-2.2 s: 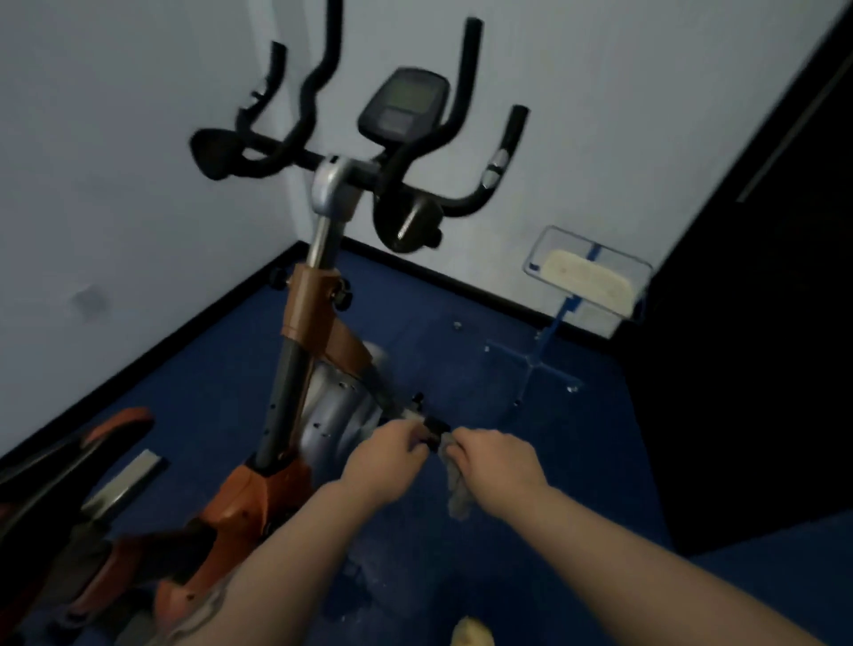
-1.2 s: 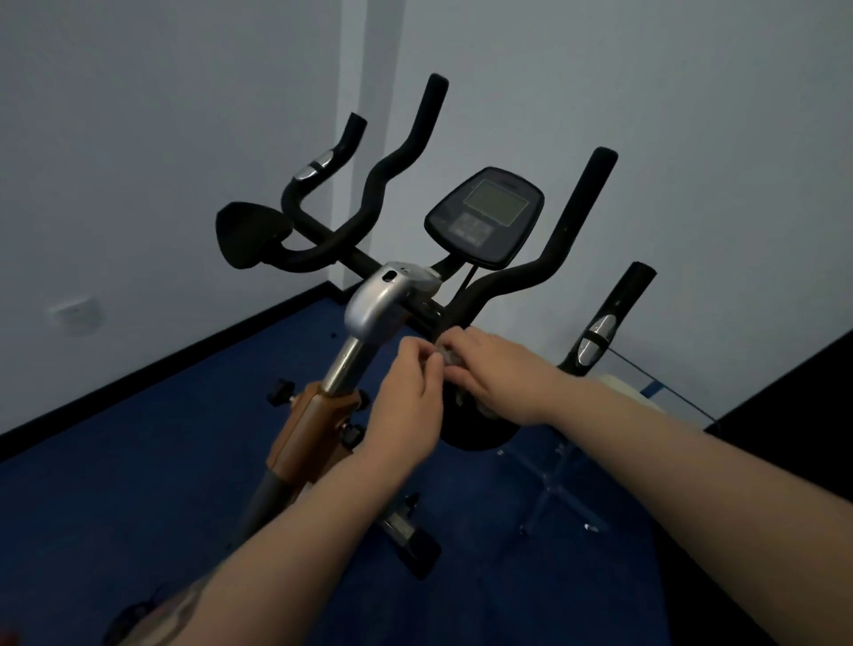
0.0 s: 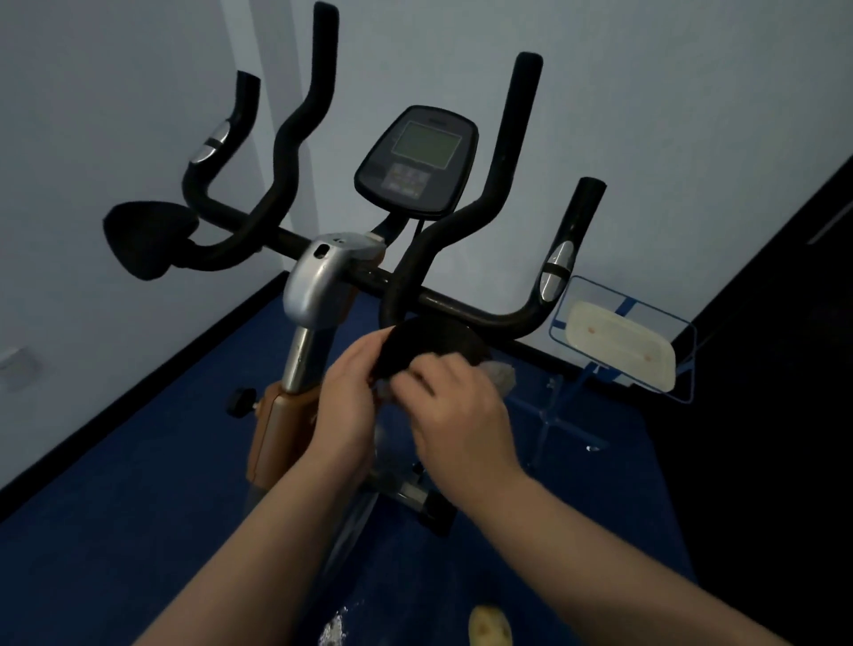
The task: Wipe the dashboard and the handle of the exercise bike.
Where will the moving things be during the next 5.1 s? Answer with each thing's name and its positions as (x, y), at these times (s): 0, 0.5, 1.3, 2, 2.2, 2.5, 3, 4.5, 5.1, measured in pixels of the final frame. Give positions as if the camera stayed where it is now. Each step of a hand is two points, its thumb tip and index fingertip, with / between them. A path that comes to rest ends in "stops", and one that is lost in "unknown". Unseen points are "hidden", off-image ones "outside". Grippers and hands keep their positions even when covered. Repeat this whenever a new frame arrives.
gray rag: (488, 378) (446, 377) (509, 371) (467, 362) (456, 354) (461, 361) (453, 300) hidden (553, 264)
left hand: (383, 340)/(412, 331) (363, 329)/(408, 334) (419, 302)/(448, 310) (396, 307)/(416, 315) (396, 308)/(416, 315) (394, 307)/(415, 313) (422, 273)/(417, 255) (429, 301)/(432, 286) (528, 258)/(518, 280)
right hand: (414, 395)/(402, 389) (432, 403)/(413, 389) (444, 439)/(430, 429) (472, 309)/(478, 332) (474, 305)/(465, 339) (476, 298)/(467, 335) (461, 288)/(454, 287) (428, 300)/(427, 289) (547, 231)/(549, 240)

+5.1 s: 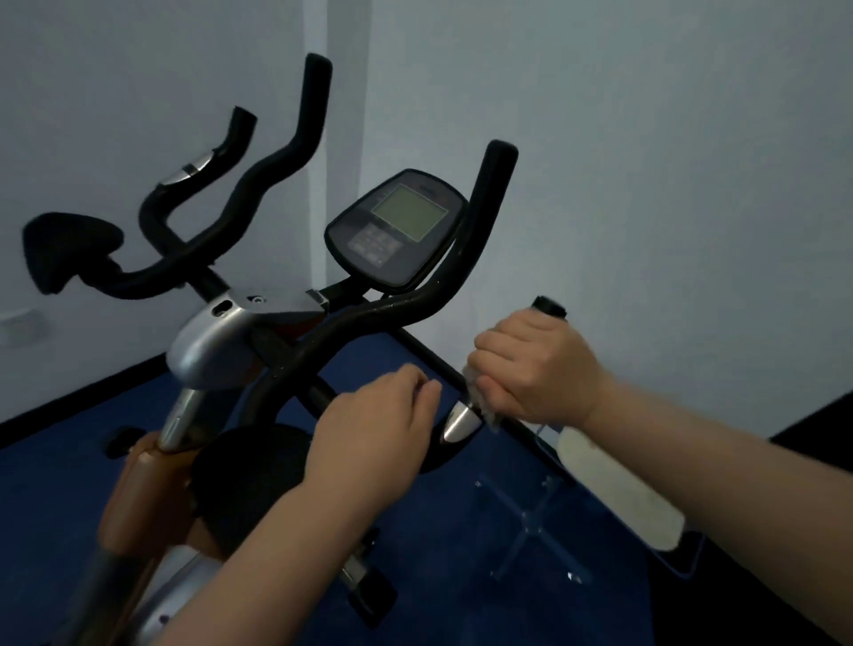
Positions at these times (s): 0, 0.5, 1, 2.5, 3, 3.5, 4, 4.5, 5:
gray rag: (480, 393) (501, 354) (505, 310) (375, 459) (360, 448) (348, 479) (302, 338) (282, 366) (249, 376)
left hand: (437, 381)/(428, 402) (451, 418)/(439, 435) (441, 412)/(436, 433) (264, 388)/(278, 367) (260, 388)/(275, 372) (252, 389)/(265, 373) (211, 396)/(231, 413) (205, 411)/(227, 437) (216, 403)/(240, 410)
right hand: (476, 352)/(489, 359) (496, 306)/(518, 321) (529, 274)/(516, 303) (358, 440)/(348, 399) (334, 430)/(354, 409) (303, 397)/(326, 391) (281, 303)/(272, 292) (280, 360)/(271, 349) (239, 376)/(248, 363)

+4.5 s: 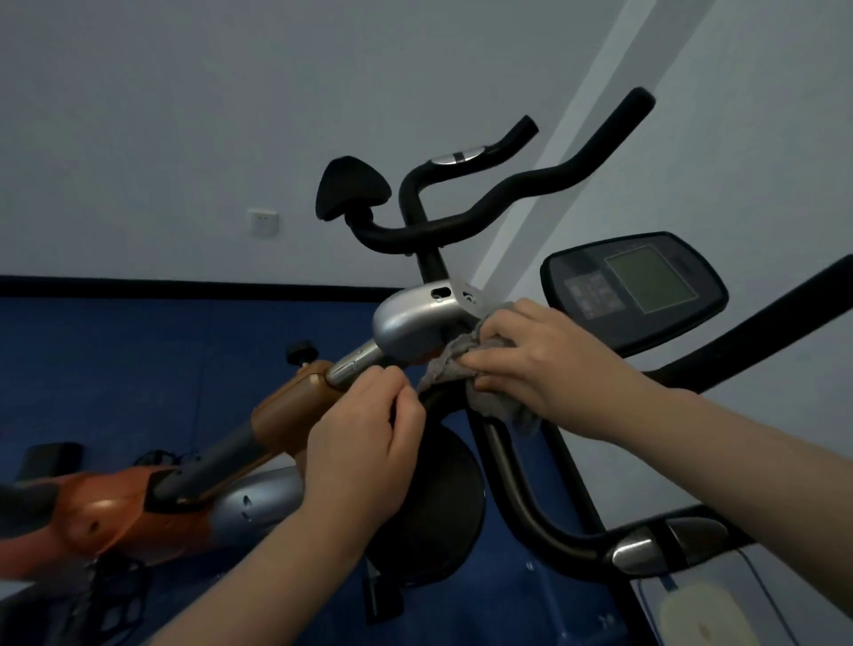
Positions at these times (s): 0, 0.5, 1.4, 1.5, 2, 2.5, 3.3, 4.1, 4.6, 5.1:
gray rag: (475, 376) (445, 370) (511, 329) (485, 368) (577, 353) (680, 383) (731, 335) (811, 262) (796, 288) (696, 352)
left hand: (409, 388)/(410, 419) (421, 386)/(428, 400) (477, 373)/(478, 374) (474, 380)/(476, 382) (553, 329)/(541, 339) (564, 332)/(550, 347) (684, 363)/(650, 365) (683, 363)/(649, 369) (675, 362)/(640, 367) (592, 355)/(584, 364)
right hand: (479, 371)/(469, 354) (441, 367)/(446, 356) (528, 343)/(539, 342) (490, 378)/(501, 371) (586, 369)/(601, 373) (680, 373)/(678, 362) (793, 353)/(755, 343) outside/(844, 245) outside/(821, 247) (793, 373)/(729, 356)

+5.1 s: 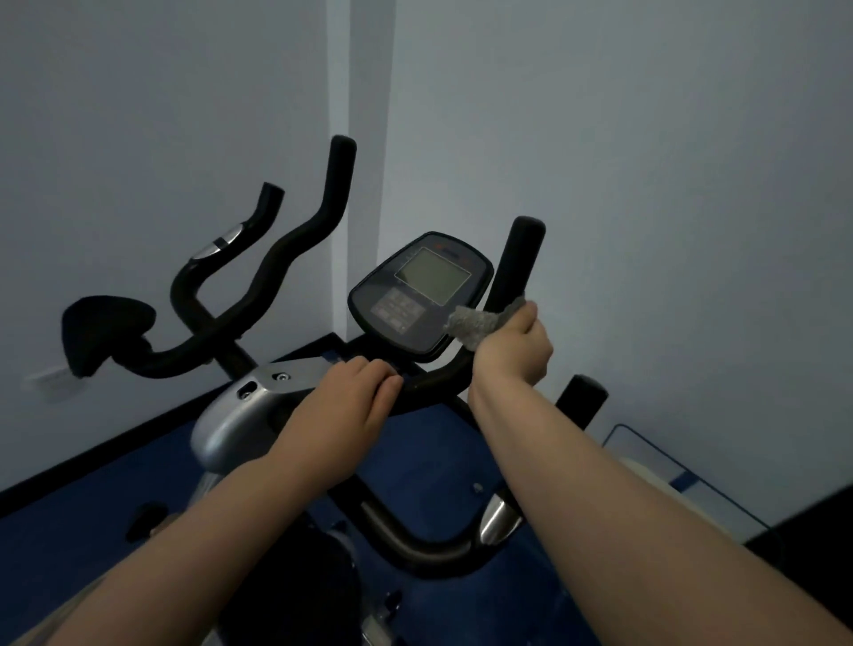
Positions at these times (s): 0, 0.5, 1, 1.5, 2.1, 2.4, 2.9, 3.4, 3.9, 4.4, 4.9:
gray rag: (480, 324) (421, 425) (495, 353) (337, 414) (375, 566) (331, 408) (269, 437) (251, 439) (308, 388) (227, 362) (190, 429)
left hand: (399, 375)/(402, 382) (358, 416)/(361, 370) (306, 442)/(312, 422) (261, 489)/(278, 454) (251, 503)/(284, 466) (273, 487)/(283, 474) (271, 494)/(282, 478) (273, 497)/(284, 481) (273, 495)/(284, 479) (198, 432)/(199, 418) (185, 465)/(181, 447)
right hand: (538, 308)/(502, 314) (469, 381)/(436, 401) (414, 356)/(427, 375) (294, 443)/(302, 444) (380, 552)/(378, 562) (285, 337)/(286, 323) (269, 433)/(252, 433) (241, 462)/(238, 469) (315, 385)/(309, 389) (227, 362)/(226, 375) (213, 439)/(185, 429)

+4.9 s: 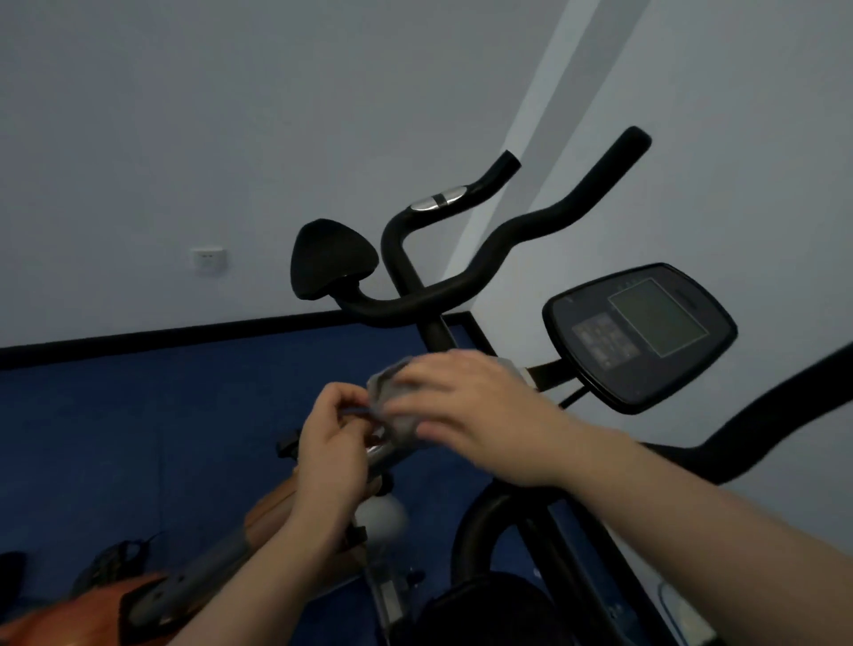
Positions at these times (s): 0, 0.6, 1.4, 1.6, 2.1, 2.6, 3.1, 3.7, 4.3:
gray rag: (397, 397) (489, 342) (489, 347) (547, 375) (585, 315) (655, 289) (655, 329) (553, 325) (453, 406)
left hand: (369, 424)/(373, 406) (476, 351)/(491, 347) (473, 352)/(486, 354) (506, 333)/(519, 330) (527, 346)/(529, 352) (525, 346)/(527, 353) (522, 347)/(526, 357) (505, 334)/(511, 341) (398, 426)/(414, 404)
right hand: (419, 418)/(390, 394) (494, 353)/(493, 346) (488, 352)/(488, 354) (551, 347)/(560, 367) (550, 315)/(572, 278) (635, 296)/(677, 271) (616, 332)/(673, 303) (569, 349)/(569, 308) (476, 423)/(473, 410)

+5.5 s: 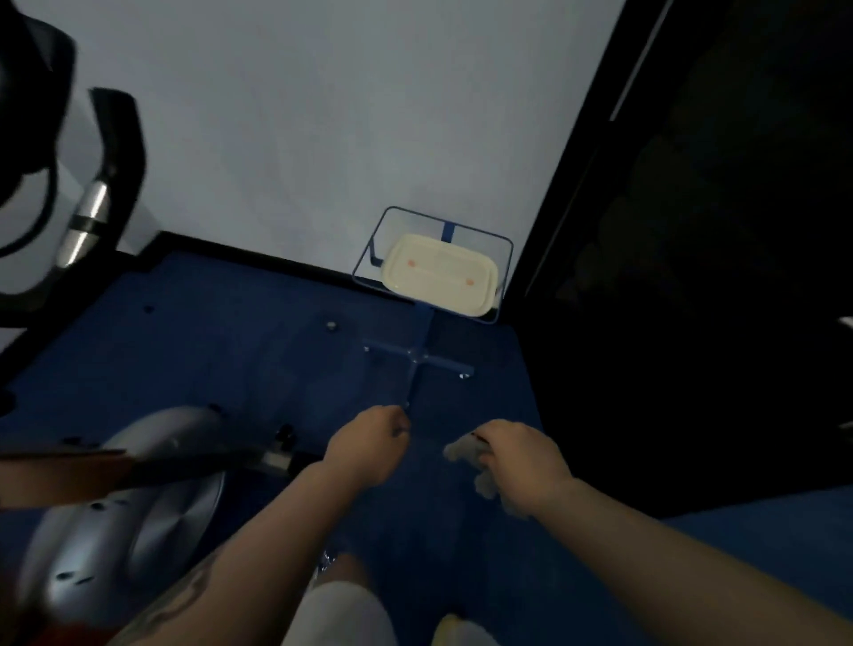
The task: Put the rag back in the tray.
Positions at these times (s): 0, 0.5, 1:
gray rag: (478, 466) (452, 316) (445, 246)
left hand: (403, 428)/(406, 428) (393, 298)/(394, 308) (412, 250)/(413, 256)
right hand: (492, 465)/(478, 454) (459, 314)/(458, 307) (451, 242)/(441, 243)

